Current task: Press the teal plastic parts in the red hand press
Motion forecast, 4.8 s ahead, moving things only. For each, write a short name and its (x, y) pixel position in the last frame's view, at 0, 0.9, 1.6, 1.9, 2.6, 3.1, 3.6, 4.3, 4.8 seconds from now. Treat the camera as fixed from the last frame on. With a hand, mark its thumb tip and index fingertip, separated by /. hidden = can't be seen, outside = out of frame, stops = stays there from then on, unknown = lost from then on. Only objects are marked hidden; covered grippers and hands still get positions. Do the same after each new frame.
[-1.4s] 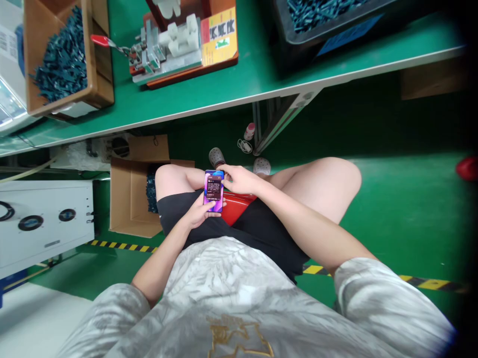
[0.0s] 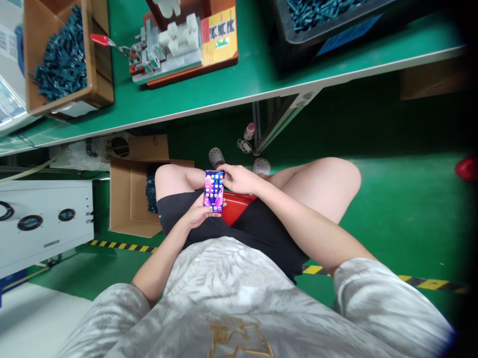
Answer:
smartphone: (214, 192) (214, 192) (214, 191) (214, 191) (214, 191) (214, 191) (207, 196) (142, 243) (160, 280)
left hand: (218, 209)/(217, 192) (218, 206)/(216, 192) (216, 209)/(216, 191) (217, 209)/(216, 191) (209, 194)/(216, 192) (207, 192)/(220, 194) (196, 193)/(219, 196) (147, 246)/(150, 234) (167, 295)/(169, 272)
right hand: (224, 181)/(216, 173) (224, 181)/(216, 173) (225, 180)/(216, 173) (224, 180)/(216, 173) (225, 180)/(216, 173) (225, 180)/(216, 172) (218, 175)/(213, 175) (198, 199)/(193, 197) (167, 271)/(171, 266)

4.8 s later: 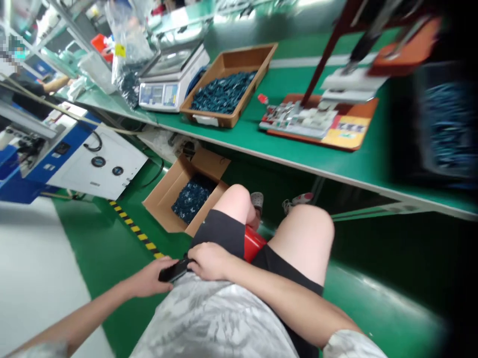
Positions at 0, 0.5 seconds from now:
right hand: (188, 267)/(191, 265) (182, 258)/(185, 256)

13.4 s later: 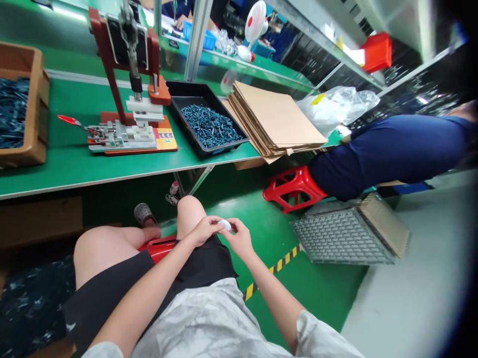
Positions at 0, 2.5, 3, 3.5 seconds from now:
light blue earbud case: (225, 226) (175, 213) stops
right hand: (220, 227)/(224, 222) (174, 222)/(176, 205) (173, 223)/(175, 209) (178, 222)/(176, 208)

